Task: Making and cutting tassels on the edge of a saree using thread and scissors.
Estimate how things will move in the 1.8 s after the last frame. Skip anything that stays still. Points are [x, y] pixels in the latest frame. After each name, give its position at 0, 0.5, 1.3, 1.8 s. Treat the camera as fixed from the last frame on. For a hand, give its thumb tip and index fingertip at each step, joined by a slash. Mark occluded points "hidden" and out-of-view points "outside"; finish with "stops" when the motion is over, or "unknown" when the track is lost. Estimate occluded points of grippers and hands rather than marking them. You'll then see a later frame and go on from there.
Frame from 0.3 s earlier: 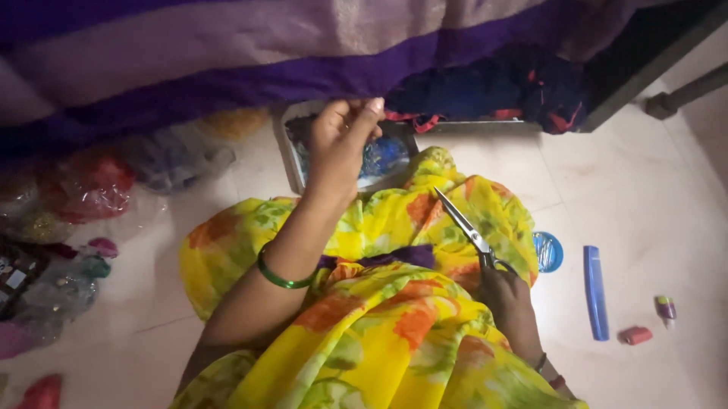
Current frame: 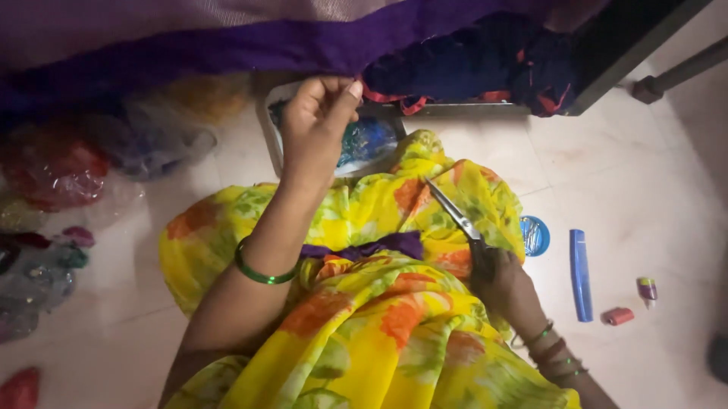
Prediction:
metal scissors with black handles: [469, 231] [413, 177] [449, 194] [437, 197]
left hand: [359, 89]/[358, 90] [345, 100]/[341, 102] [488, 266]/[498, 263] [565, 373]/[604, 385]
right hand: [475, 273]/[490, 247] [445, 232]/[459, 217] [482, 256]/[479, 235] [574, 241]/[573, 236]

